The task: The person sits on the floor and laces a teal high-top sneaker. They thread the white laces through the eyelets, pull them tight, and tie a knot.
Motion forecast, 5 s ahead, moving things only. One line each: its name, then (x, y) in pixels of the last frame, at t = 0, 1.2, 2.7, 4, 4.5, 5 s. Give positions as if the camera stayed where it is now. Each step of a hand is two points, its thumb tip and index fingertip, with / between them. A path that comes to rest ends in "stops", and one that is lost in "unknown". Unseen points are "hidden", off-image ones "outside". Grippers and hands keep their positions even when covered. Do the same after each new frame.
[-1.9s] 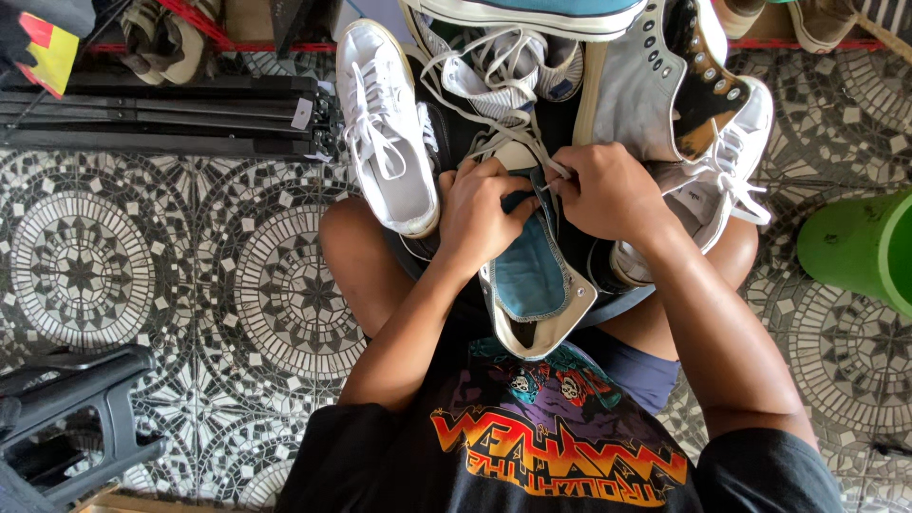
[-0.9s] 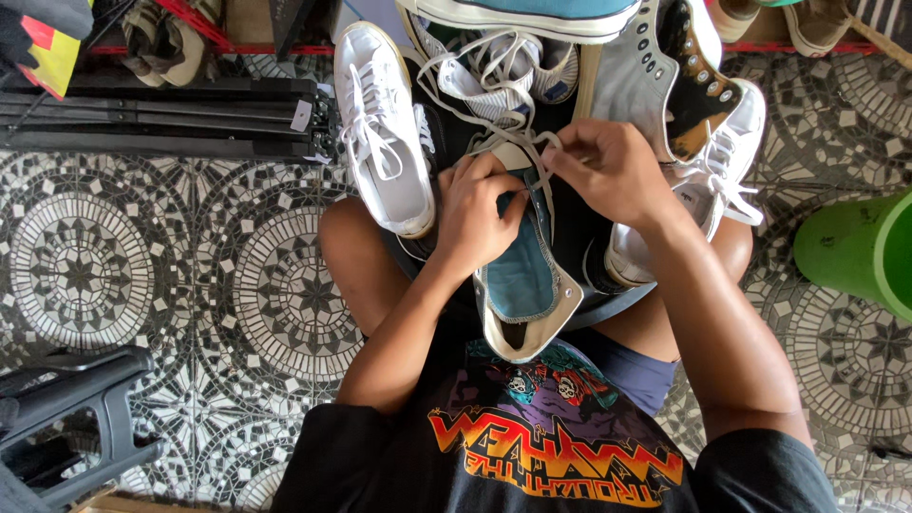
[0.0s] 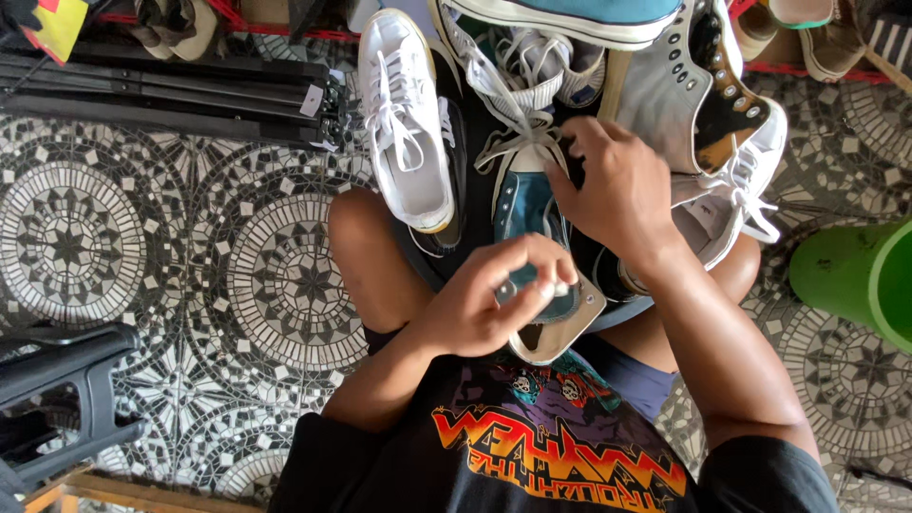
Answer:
white shoelace: (530, 154) (544, 186) (538, 212) (539, 215) (530, 207) (551, 218)
left hand: (550, 290)/(554, 298) (520, 255)/(516, 261) (544, 258)/(537, 266) (523, 250)/(514, 255) (523, 249)/(516, 253) (529, 242)/(529, 238)
right hand: (552, 165)/(565, 137) (641, 117)/(623, 131) (518, 171)/(510, 180) (521, 189)/(536, 197) (538, 229)/(572, 232) (614, 262)/(628, 273)

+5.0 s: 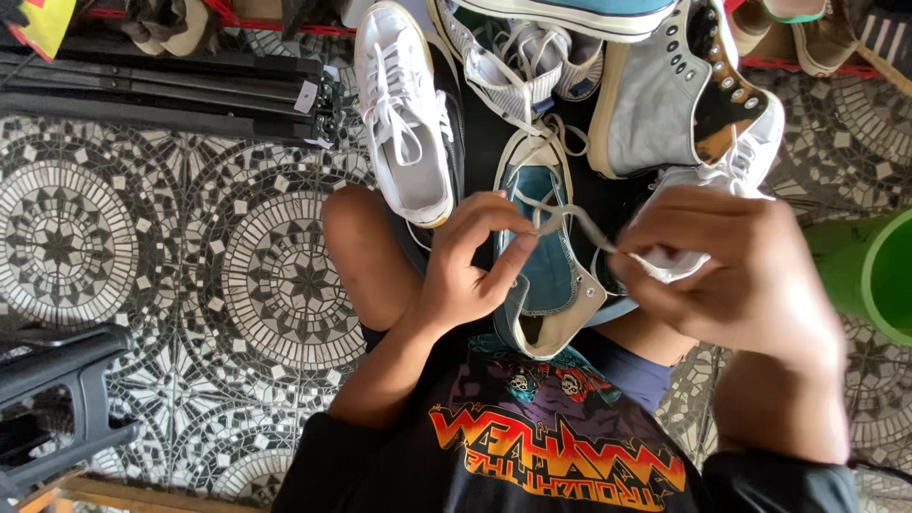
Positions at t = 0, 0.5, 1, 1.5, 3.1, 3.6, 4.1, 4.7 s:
white shoelace: (553, 214) (592, 221) (581, 204) (578, 225) (587, 214) (592, 219) (558, 218) (557, 202)
left hand: (531, 237)/(530, 233) (595, 234)/(597, 222) (574, 223)/(569, 211) (580, 238)/(576, 218) (569, 204)/(579, 185) (573, 190)/(555, 162) (569, 226)/(547, 231) (538, 218)/(545, 122)
right hand: (616, 256)/(631, 268) (610, 223)/(618, 221) (586, 228)/(589, 204) (563, 246)/(532, 248) (694, 246)/(647, 287) (809, 241)/(810, 239) (585, 230)/(611, 205) (550, 199)/(550, 214)

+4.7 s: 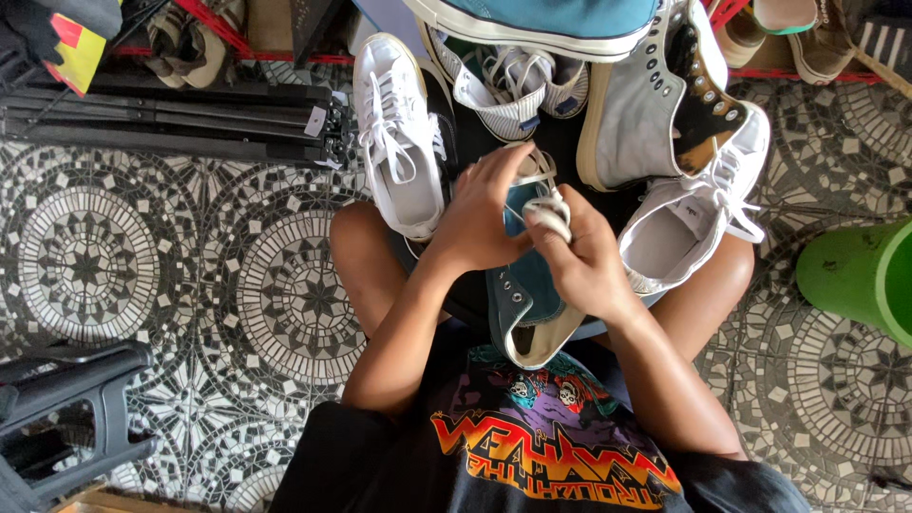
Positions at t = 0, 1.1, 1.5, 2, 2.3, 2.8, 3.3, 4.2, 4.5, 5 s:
white shoelace: (546, 214) (542, 229) (539, 224) (531, 218) (527, 224) (526, 237) (524, 234) (551, 251) (556, 244) (521, 226)
left hand: (530, 231)/(533, 138) (518, 219)/(514, 155) (517, 234)/(515, 152) (515, 233)/(518, 170) (518, 232)/(520, 170) (518, 225)/(512, 184) (505, 226)/(506, 190) (507, 179)/(514, 182) (503, 188)/(516, 174) (486, 188)/(497, 151)
right hand: (539, 212)/(539, 226) (545, 218)/(578, 188) (531, 240)/(549, 217) (542, 234)/(550, 242) (538, 251)/(548, 257) (534, 275)/(540, 272) (528, 284)/(537, 266) (542, 184)/(538, 189) (549, 172)/(541, 182) (558, 170)/(556, 161)

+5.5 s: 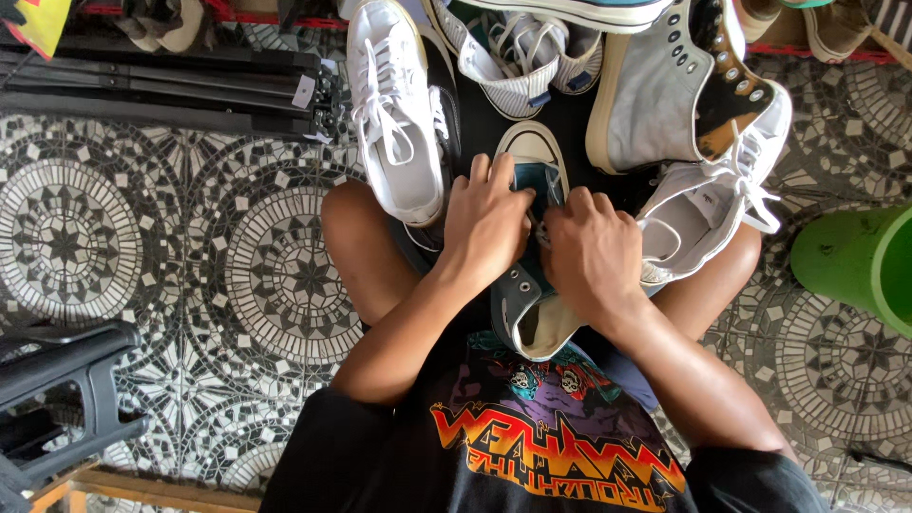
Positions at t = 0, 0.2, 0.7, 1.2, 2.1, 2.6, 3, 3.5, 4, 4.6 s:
white shoelace: (544, 231) (544, 231) (544, 231) (544, 231) (544, 231) (536, 235) (563, 255) (601, 209) (639, 196) (562, 210)
left hand: (522, 217)/(523, 205) (518, 215)/(515, 211) (503, 236)/(504, 244) (516, 253)/(514, 256) (518, 247)/(521, 253) (519, 248)/(521, 252) (518, 217)/(518, 223) (601, 186)/(637, 124) (593, 283)/(602, 198) (418, 155)/(408, 195)
right hand: (548, 248)/(557, 227) (557, 249)/(558, 232) (558, 262)/(559, 246) (556, 275)/(554, 255) (548, 279)/(549, 259) (550, 281)/(548, 260) (572, 218)/(555, 199) (554, 246)/(558, 240) (716, 211)/(664, 236) (721, 184)/(712, 221)

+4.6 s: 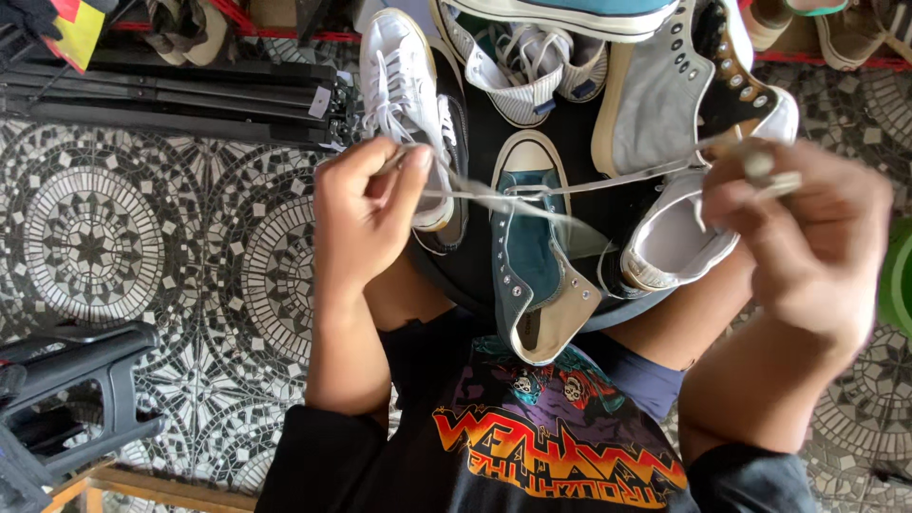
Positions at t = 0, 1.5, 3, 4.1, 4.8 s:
white shoelace: (549, 197) (593, 221) (652, 198) (622, 145) (623, 197)
left hand: (426, 156)/(417, 196) (521, 216)/(544, 186) (598, 190)/(597, 197) (541, 140)/(532, 189) (576, 180)/(564, 225)
right hand: (722, 185)/(714, 222) (602, 240)/(604, 229) (624, 173)/(624, 190) (649, 155)/(654, 163) (575, 187)/(574, 167)

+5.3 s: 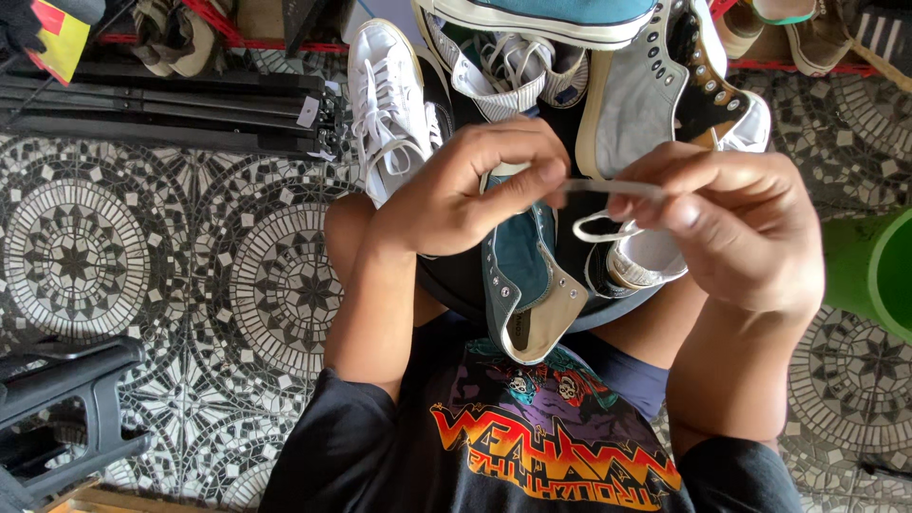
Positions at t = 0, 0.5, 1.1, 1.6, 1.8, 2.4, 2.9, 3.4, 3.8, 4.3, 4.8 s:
white shoelace: (587, 187) (505, 162) (487, 164) (497, 167) (479, 134) (473, 150) (477, 153) (475, 152) (475, 153) (488, 159) (519, 196)
left hand: (562, 177)/(555, 214) (439, 66)/(452, 111) (351, 20)/(377, 45) (459, 58)/(451, 42) (533, 188)/(527, 194) (535, 221)/(530, 219) (532, 219)/(531, 207) (533, 218)/(535, 210) (534, 218)/(534, 215) (527, 220)/(522, 219) (525, 268)/(508, 277)
right hand: (673, 211)/(642, 212) (674, 236)/(660, 258) (698, 281)/(673, 292) (604, 236)/(599, 224) (567, 212)/(567, 202) (563, 200)/(556, 190) (562, 206)/(557, 195) (557, 205)/(548, 199) (556, 209)/(549, 203) (574, 180)/(565, 167) (608, 181)/(600, 172)

